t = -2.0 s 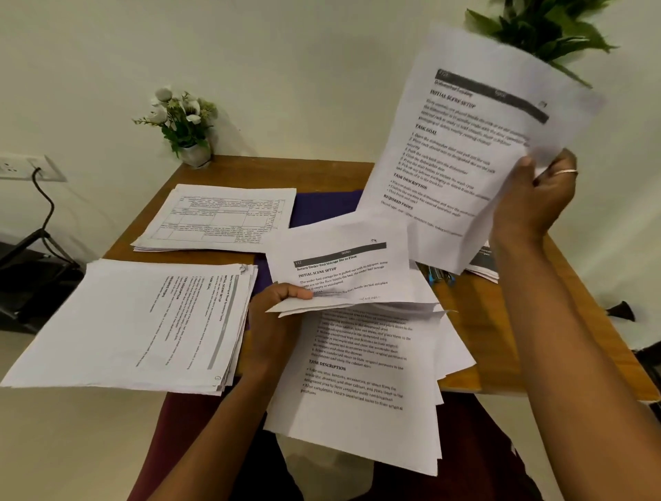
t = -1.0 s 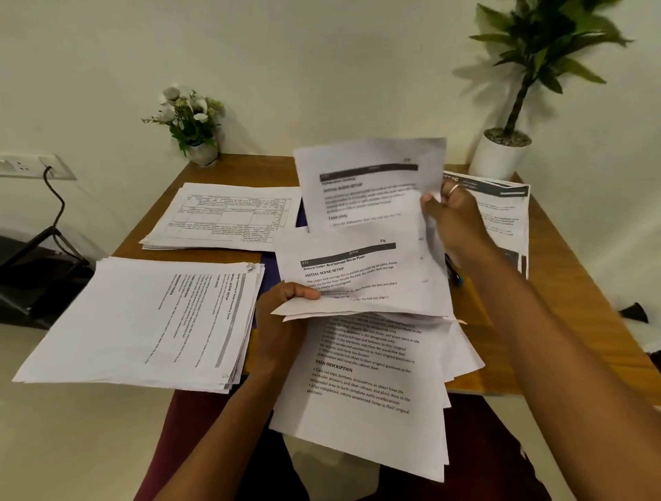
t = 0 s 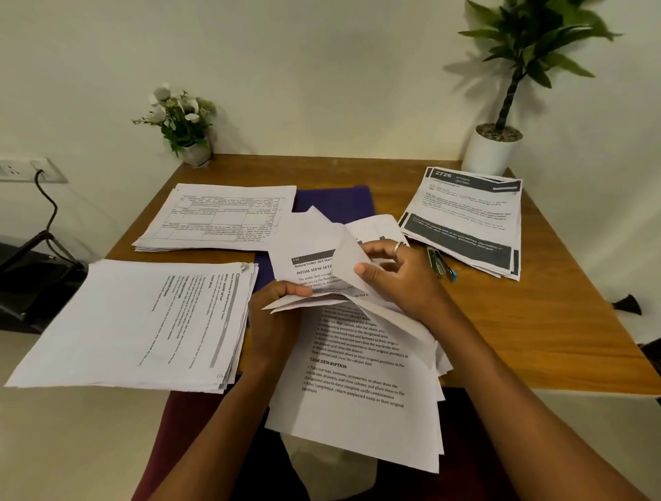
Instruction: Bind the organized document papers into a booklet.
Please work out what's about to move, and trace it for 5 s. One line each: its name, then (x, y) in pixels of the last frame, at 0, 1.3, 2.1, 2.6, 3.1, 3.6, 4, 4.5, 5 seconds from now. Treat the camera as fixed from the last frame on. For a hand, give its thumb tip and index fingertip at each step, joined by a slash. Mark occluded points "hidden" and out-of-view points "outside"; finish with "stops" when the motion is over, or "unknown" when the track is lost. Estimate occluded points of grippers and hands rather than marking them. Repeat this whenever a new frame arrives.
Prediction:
bundle of printed pages: (356, 346) (343, 323) (357, 317) (355, 287) (355, 153) (344, 194) (317, 266) (307, 302) (307, 306)
left hand: (300, 290)/(308, 292) (276, 282)/(280, 280) (304, 264)/(284, 243) (308, 250)/(265, 233) (313, 126)/(301, 113) (322, 230)/(315, 222) (283, 257)/(281, 244) (303, 266)/(304, 276) (300, 274)/(299, 300)
right hand: (358, 263)/(360, 246) (376, 260)/(374, 248) (395, 255)/(397, 258) (389, 265)/(391, 245) (403, 140)/(416, 126) (376, 243)/(381, 237) (360, 284)/(356, 267) (314, 317)/(323, 270) (299, 328)/(306, 291)

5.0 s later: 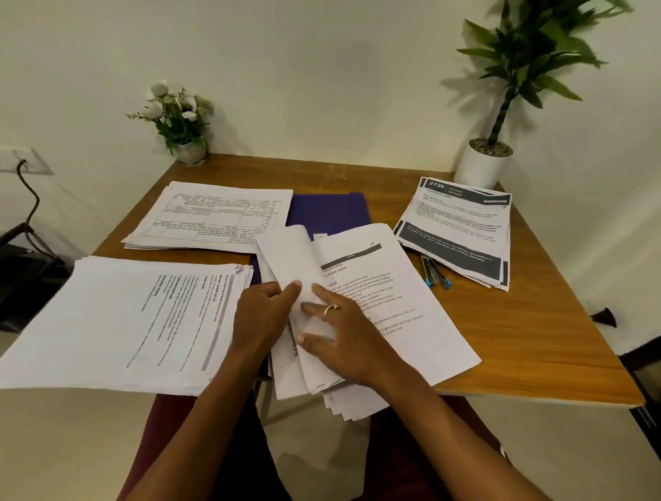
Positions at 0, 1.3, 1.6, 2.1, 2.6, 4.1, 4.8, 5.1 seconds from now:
bundle of printed pages: (302, 310) (308, 305) (314, 308) (312, 308) (317, 310) (328, 309) stops
printed sheet with dark header: (395, 308) (395, 308) (395, 308) (395, 308) (395, 308) (423, 298) (447, 262) (469, 233)
left hand: (296, 277)/(294, 304) (288, 283)/(282, 309) (295, 283)/(288, 310) (297, 280)/(306, 294) (302, 285)/(293, 303) (299, 287)/(286, 310) stops
right hand: (294, 332)/(302, 295) (348, 275)/(348, 266) (332, 283)/(345, 253) (324, 283)/(332, 302) (351, 275)/(355, 284) (429, 254)/(438, 247) (500, 223)/(494, 223) (546, 199)/(539, 193)

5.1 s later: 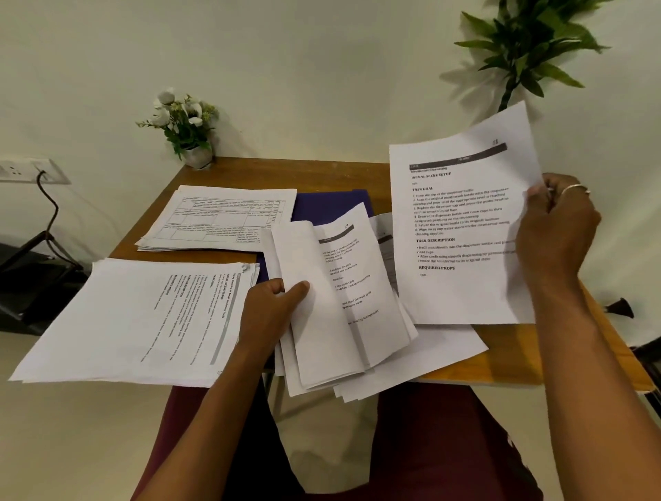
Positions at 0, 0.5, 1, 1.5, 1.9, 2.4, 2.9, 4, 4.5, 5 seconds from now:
bundle of printed pages: (333, 302) (316, 306) (311, 304) (319, 303) (336, 303) (338, 301) (337, 298) (336, 303) (336, 303) (322, 304)
printed sheet with dark header: (465, 222) (404, 275) (367, 284) (363, 291) hidden hidden hidden hidden hidden hidden
printed sheet with dark header: (429, 346) (429, 346) (429, 346) (429, 346) (401, 296) (417, 285) (424, 291) (451, 248) (467, 216) (420, 262)
left hand: (305, 281)/(295, 302) (303, 283)/(294, 301) (295, 277)/(299, 285) (301, 277)/(286, 302) (302, 281)/(283, 304) (303, 281)/(287, 305) (301, 280)/(293, 302) (304, 280)/(296, 295) stops
right hand: (545, 187)/(539, 181) (445, 220)/(449, 217) (392, 247)/(393, 241) (370, 262)/(370, 262) (407, 262)/(412, 248) (395, 254)/(408, 241) (419, 248)/(417, 253) (476, 199)/(478, 182) (502, 148)/(496, 134) (440, 187)/(434, 173)

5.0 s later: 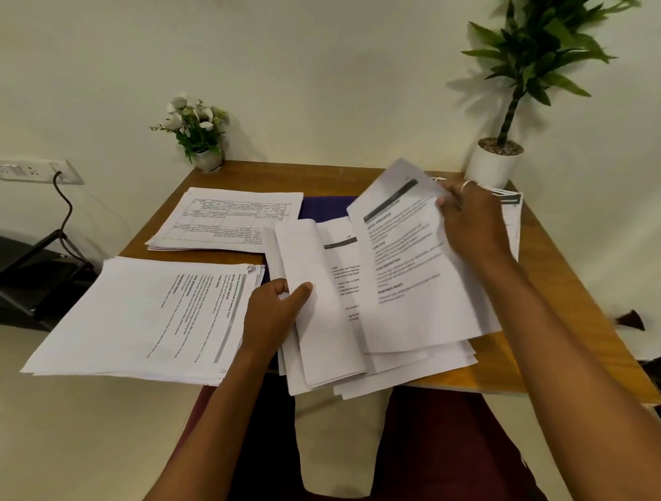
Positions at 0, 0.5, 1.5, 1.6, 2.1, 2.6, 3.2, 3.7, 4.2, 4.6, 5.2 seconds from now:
printed sheet with dark header: (418, 263) (366, 295) hidden hidden hidden hidden hidden hidden hidden hidden hidden
printed sheet with dark header: (434, 362) (428, 341) (420, 311) (420, 311) (418, 266) (441, 206) (401, 261) (370, 291) (366, 298) hidden hidden
printed sheet with dark header: hidden hidden hidden hidden (436, 359) (436, 359) (436, 359) (436, 359) (436, 359) (425, 314) (427, 288)
left hand: (307, 282)/(300, 295) (301, 281)/(296, 301) (302, 286)/(286, 306) (303, 286)/(286, 305) (301, 285)/(287, 304) (304, 286)/(289, 305) (301, 285)/(288, 304) (298, 279)/(289, 297) (300, 283)/(290, 302) stops
right hand: (444, 193)/(438, 179) (390, 254)/(385, 245) (400, 258)/(419, 242) (397, 259)/(415, 243) (422, 229)/(425, 231) (488, 151)/(484, 154) (430, 201)/(432, 200) (385, 248)/(384, 245) (377, 254)/(381, 246) (404, 267)/(418, 249) (424, 243)/(424, 247)

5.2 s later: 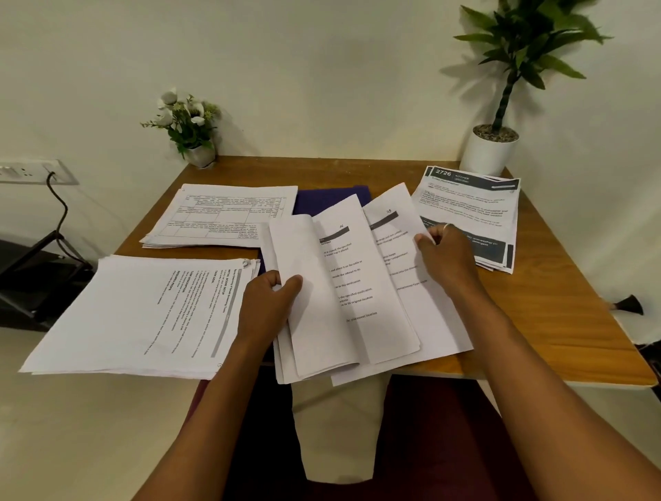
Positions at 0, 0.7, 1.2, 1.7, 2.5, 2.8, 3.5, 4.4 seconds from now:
bundle of printed pages: (333, 292) (333, 293) (332, 297) (312, 297) (333, 299) stops
printed sheet with dark header: (415, 274) (431, 230) (434, 172) (379, 272) hidden hidden hidden hidden
printed sheet with dark header: hidden (433, 341) (433, 341) (433, 341) (407, 294) (413, 289) (414, 255) (437, 169)
right hand: (419, 232)/(420, 236) (469, 178)/(466, 177) (492, 125)/(488, 129) (416, 214)/(416, 216) (405, 234)/(399, 242) (397, 250)/(407, 236) (429, 216)/(431, 215) (513, 136)/(514, 134)

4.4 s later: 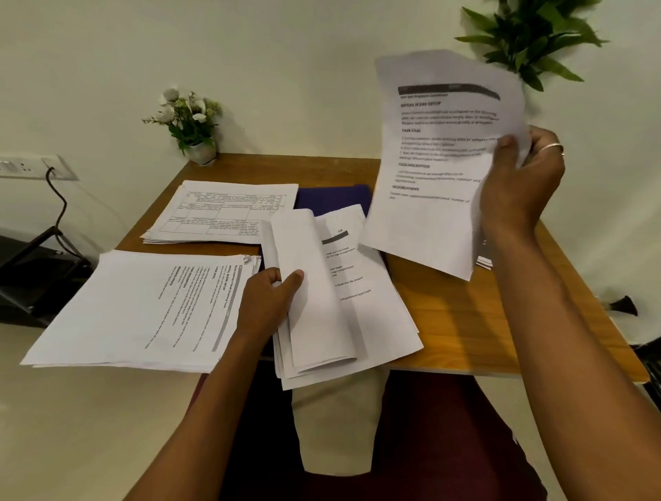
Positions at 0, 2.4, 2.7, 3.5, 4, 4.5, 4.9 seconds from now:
bundle of printed pages: (336, 296) (340, 348) (335, 311) (320, 297) (297, 298) (303, 301) (304, 300)
printed sheet with dark header: (439, 165) (315, 254) (397, 187) (405, 264) (409, 259) stops
left hand: (299, 271)/(286, 293) (280, 304)/(292, 306) (298, 271)/(291, 292) (287, 273)/(284, 283) (256, 273)/(253, 287) (255, 278)/(246, 291) (255, 282)/(251, 294)
right hand: (512, 136)/(513, 134) (347, 245)/(358, 222) (433, 195)/(440, 165) (424, 251)/(440, 223) (320, 286)/(330, 258) (325, 267)/(340, 247) (330, 272)/(346, 258)

